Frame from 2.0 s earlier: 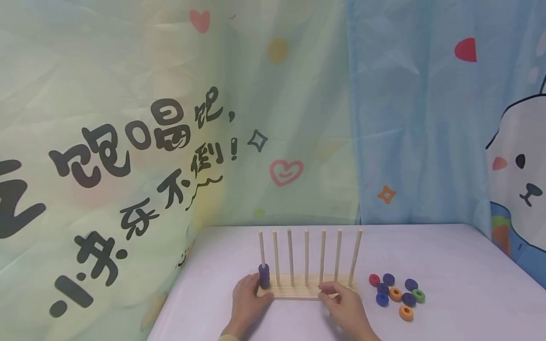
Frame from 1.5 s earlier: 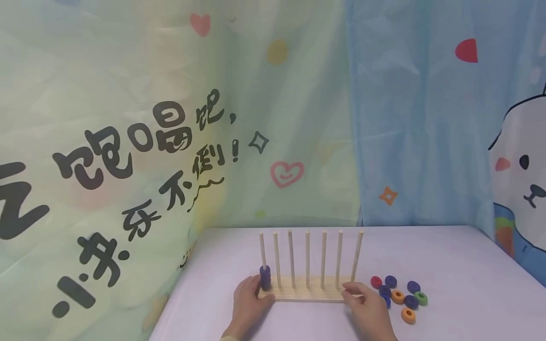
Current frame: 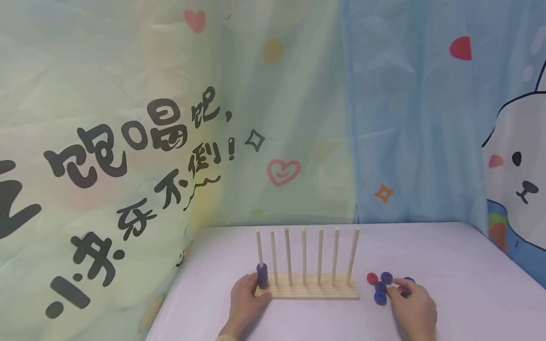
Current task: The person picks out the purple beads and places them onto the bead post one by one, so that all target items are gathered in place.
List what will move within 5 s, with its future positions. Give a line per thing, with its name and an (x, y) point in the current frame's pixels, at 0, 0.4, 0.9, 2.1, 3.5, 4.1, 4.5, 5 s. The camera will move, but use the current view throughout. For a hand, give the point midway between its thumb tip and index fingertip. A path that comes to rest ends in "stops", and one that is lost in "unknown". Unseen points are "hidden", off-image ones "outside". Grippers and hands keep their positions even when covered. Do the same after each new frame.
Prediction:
purple bead: (407, 296) (407, 296) (407, 296) (410, 298) (408, 286) (383, 281) (369, 283) (346, 288)
right hand: (397, 280) (400, 282) (405, 288) (413, 294) (408, 278) (383, 275) (370, 277) (346, 283)

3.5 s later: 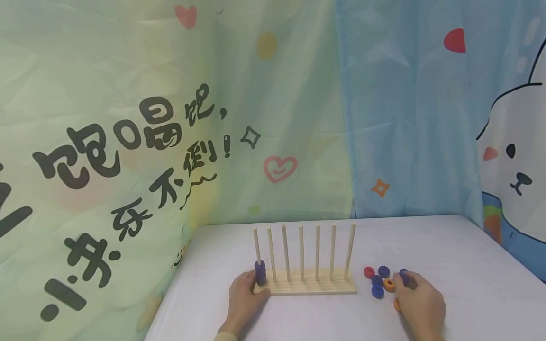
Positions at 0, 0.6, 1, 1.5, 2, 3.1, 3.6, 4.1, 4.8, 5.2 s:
purple bead: (404, 279) (381, 275) (366, 277) (344, 283) (336, 289) (318, 293) (309, 291) (298, 282) (282, 266) (274, 262)
right hand: (405, 271) (380, 269) (367, 271) (344, 277) (337, 281) (319, 288) (311, 286) (300, 278) (285, 262) (278, 258)

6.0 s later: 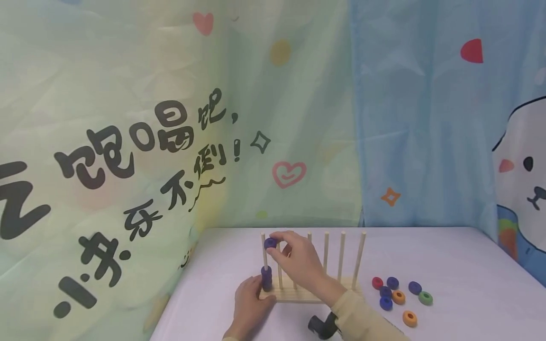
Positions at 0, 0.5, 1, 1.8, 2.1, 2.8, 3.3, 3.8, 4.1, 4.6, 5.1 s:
purple bead: (270, 243) (267, 232) (265, 229) (264, 228) (263, 231) (266, 265) stops
right hand: (276, 240) (273, 230) (270, 227) (269, 227) (269, 227) (270, 227) (274, 232) (283, 247) (289, 263) (302, 282) (322, 290)

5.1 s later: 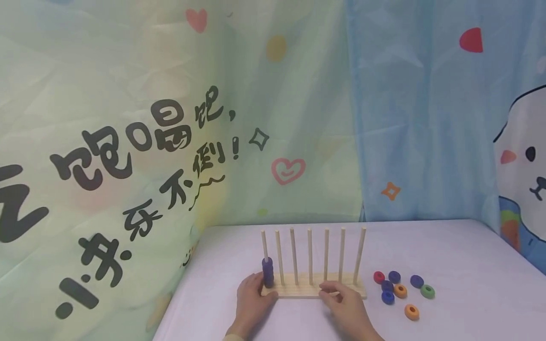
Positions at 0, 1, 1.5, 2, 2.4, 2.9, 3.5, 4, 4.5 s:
right hand: (324, 285) (360, 279) (375, 276) (388, 276) (393, 278) (392, 279) stops

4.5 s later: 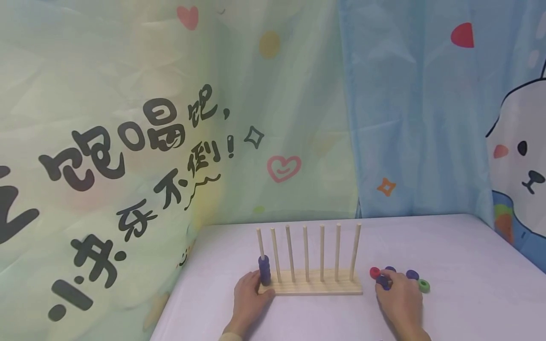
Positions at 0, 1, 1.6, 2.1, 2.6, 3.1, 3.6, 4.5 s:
purple bead: (384, 281) (372, 282) (365, 283) (357, 284) (342, 292) (327, 300) (317, 306) (303, 310)
right hand: (385, 275) (372, 277) (364, 278) (356, 279) (340, 285) (326, 294) (317, 301) (304, 305)

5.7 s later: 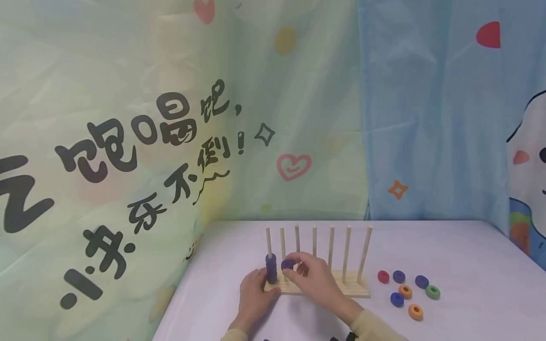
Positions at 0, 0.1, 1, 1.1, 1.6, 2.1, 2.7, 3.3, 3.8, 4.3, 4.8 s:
purple bead: (288, 264) (286, 260) (278, 228) (279, 225) (270, 221) (267, 223) (269, 251) stops
right hand: (291, 262) (289, 258) (282, 227) (282, 224) (274, 220) (272, 222) (272, 225) (282, 230) (295, 261) (312, 279) (328, 284)

